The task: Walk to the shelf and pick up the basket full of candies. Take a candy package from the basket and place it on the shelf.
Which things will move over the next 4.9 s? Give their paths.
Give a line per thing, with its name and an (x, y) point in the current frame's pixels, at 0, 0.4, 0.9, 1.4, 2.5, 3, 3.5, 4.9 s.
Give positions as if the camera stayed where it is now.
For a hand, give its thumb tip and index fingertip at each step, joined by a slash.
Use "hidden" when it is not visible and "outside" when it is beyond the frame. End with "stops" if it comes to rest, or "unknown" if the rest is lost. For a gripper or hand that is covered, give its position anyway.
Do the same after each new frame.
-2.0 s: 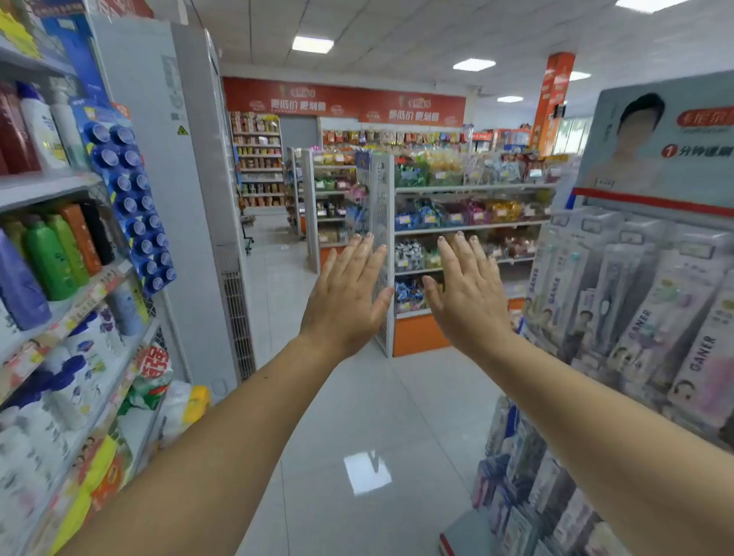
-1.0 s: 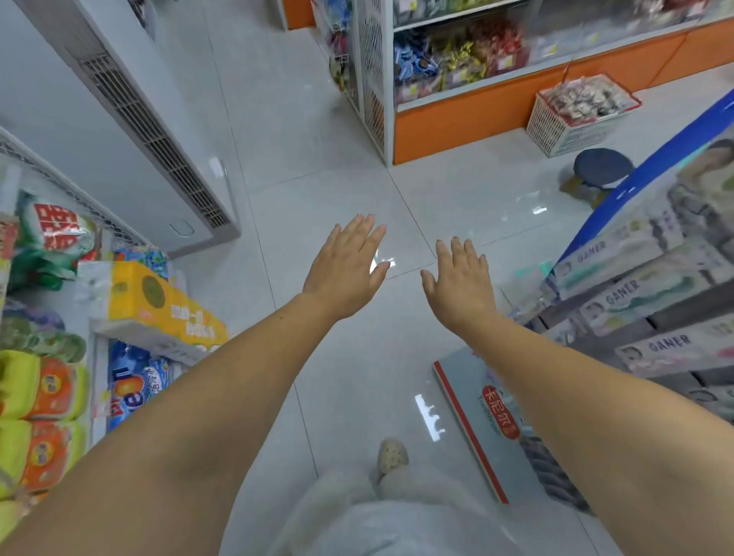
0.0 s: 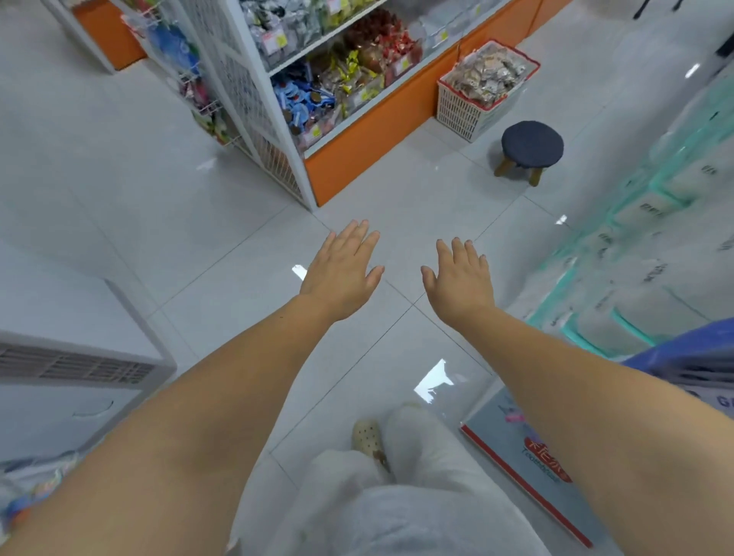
left hand: (378, 261)/(372, 226) (426, 164)/(423, 137) (487, 67)/(484, 47) (540, 3)/outside outside outside outside (479, 54)/(475, 62)
right hand: (429, 265)/(445, 238) (468, 177)/(484, 161) (525, 90)/(539, 80) (568, 26)/(582, 20) outside outside outside (482, 51)/(472, 54)

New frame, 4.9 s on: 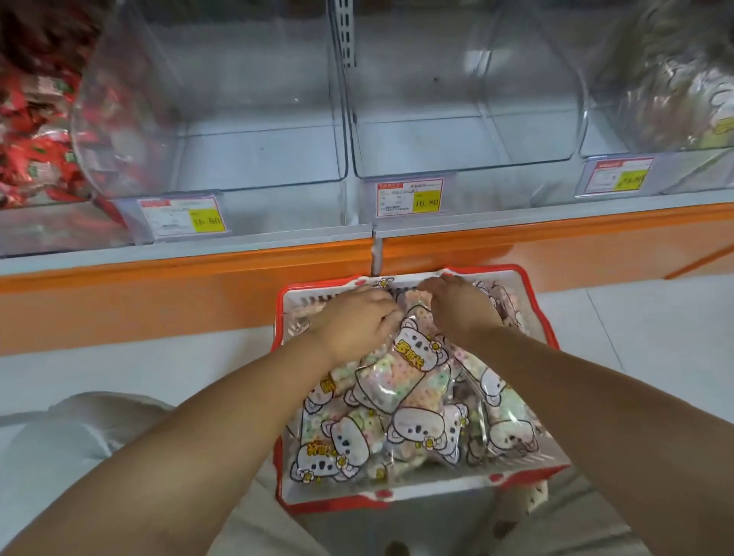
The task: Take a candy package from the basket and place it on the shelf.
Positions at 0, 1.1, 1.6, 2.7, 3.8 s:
koala candy pouch: hidden (378, 332) (371, 338) (350, 308) (248, 173)
koala candy pouch: (422, 407) (424, 394) (426, 387) (393, 338) (309, 209)
left hand: (399, 311)/(396, 314) (389, 351)/(361, 329) (384, 341)/(369, 326) (381, 339)/(362, 319) (273, 212)/(259, 167)
right hand: (443, 297)/(420, 280) (402, 392)/(454, 353) (407, 385)/(447, 340) (433, 380)/(419, 365) (285, 208)/(283, 181)

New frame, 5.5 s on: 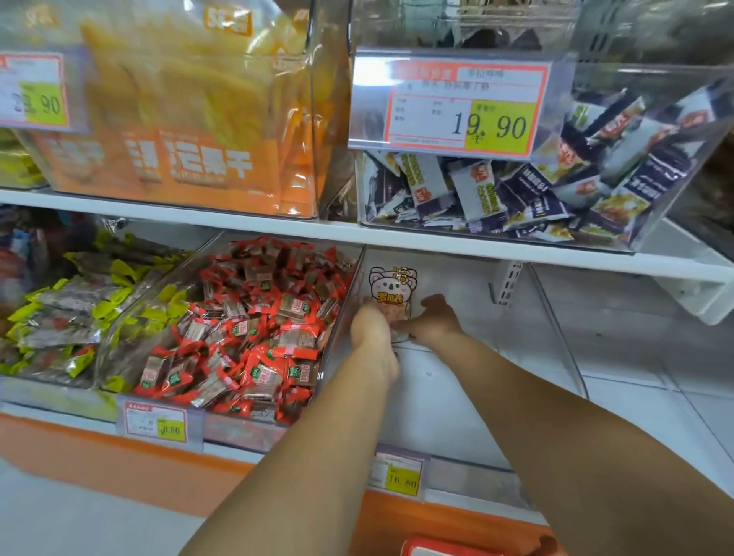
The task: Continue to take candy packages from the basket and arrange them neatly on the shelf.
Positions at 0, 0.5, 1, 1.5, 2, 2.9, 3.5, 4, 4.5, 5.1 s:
koala candy pouch: hidden hidden outside outside outside outside outside (448, 453) hidden hidden
koala candy pouch: hidden hidden outside outside outside outside outside (501, 518) (448, 319) (436, 312)
left hand: (373, 304)/(391, 307) (439, 382)/(450, 374) outside outside outside outside outside/(522, 553) (496, 480)/(455, 439) (339, 353)/(326, 312) (335, 350)/(334, 315)
right hand: (389, 324)/(425, 303) (487, 384)/(477, 361) outside outside outside outside outside (498, 521)/(483, 471) (438, 326)/(456, 311) (430, 318)/(465, 302)

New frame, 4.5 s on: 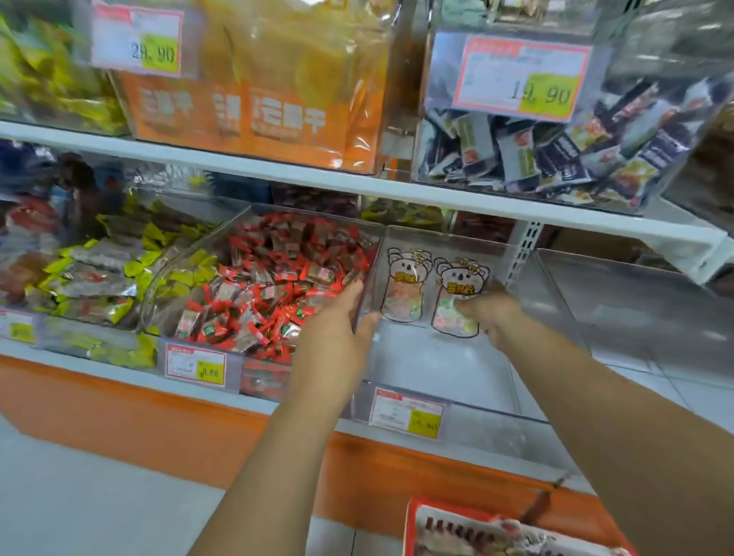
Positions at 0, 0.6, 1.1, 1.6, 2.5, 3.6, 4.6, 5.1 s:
koala candy pouch: outside outside outside outside outside outside (571, 471) (473, 305)
left hand: (369, 310)/(357, 275) (366, 308)/(364, 278) (376, 307)/(367, 277) (498, 500)/(512, 476) outside outside (589, 457)/(535, 397) (382, 315)/(354, 267)
right hand: (450, 303)/(465, 292) (441, 298)/(472, 286) (448, 296)/(484, 278) (573, 524)/(559, 515) outside outside (544, 485)/(557, 406) (463, 312)/(489, 296)

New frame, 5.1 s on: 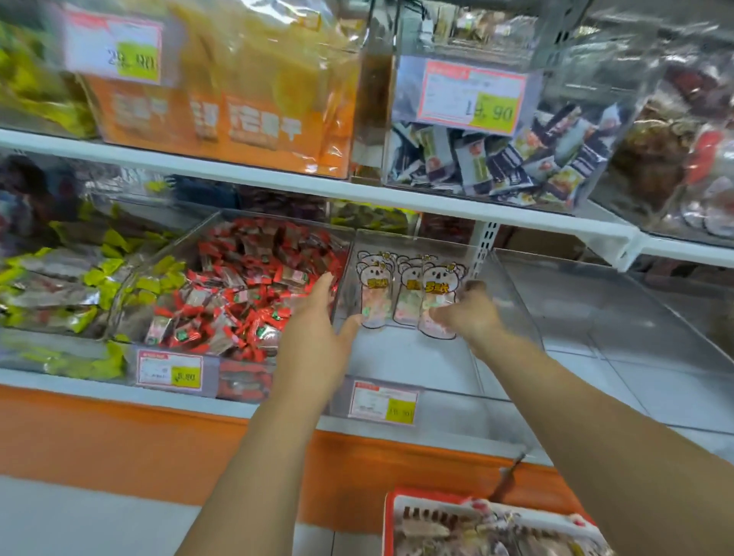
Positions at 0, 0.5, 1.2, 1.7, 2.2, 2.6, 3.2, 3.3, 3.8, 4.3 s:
koala candy pouch: (411, 292) (411, 292) (411, 292) (411, 292) (411, 292) (406, 319) (411, 298) stops
koala candy pouch: (439, 300) (447, 291) (450, 298) (449, 296) (447, 303) (450, 304) stops
left hand: (357, 312)/(329, 267) (340, 302)/(340, 273) (340, 304)/(335, 273) (340, 304)/(336, 274) (349, 303)/(345, 263) (394, 332)/(381, 324) (398, 302)/(389, 284) (399, 300)/(381, 279) (401, 302)/(367, 288) (443, 311)/(416, 295)
right hand: (431, 307)/(453, 292) (442, 303)/(475, 278) (476, 277)/(470, 270) (475, 273)/(464, 253) (459, 307)/(450, 255) (456, 304)/(453, 261) (446, 273)/(448, 266) (455, 292)/(448, 256) (460, 294)/(455, 236) (467, 290)/(466, 258)

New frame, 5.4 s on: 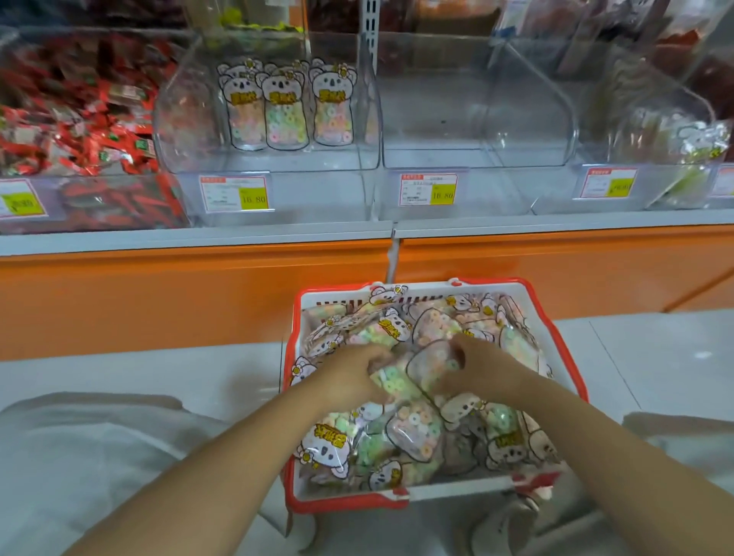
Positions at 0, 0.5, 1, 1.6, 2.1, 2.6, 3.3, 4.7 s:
koala candy pouch: (392, 384) (388, 322) (404, 302) (398, 305) (386, 316) hidden hidden hidden
koala candy pouch: (442, 378) (419, 341) (404, 341) (364, 317) (356, 324) (358, 327) (352, 308) hidden
koala candy pouch: hidden hidden hidden (453, 335) (446, 320) (435, 315) (386, 324) (268, 102)
left hand: (397, 398)/(394, 361) (405, 322)/(392, 301) (394, 335)/(387, 292) (373, 301)/(364, 304) (369, 300)/(351, 305) (359, 286)/(378, 301) (405, 321)/(365, 296) (262, 101)/(223, 58)
right hand: (430, 390)/(451, 366) (425, 325)/(414, 329) (417, 334)/(414, 319) (470, 303)/(474, 305) (445, 333)/(461, 312) (454, 311)/(448, 277) (397, 311)/(415, 334) (241, 92)/(254, 108)

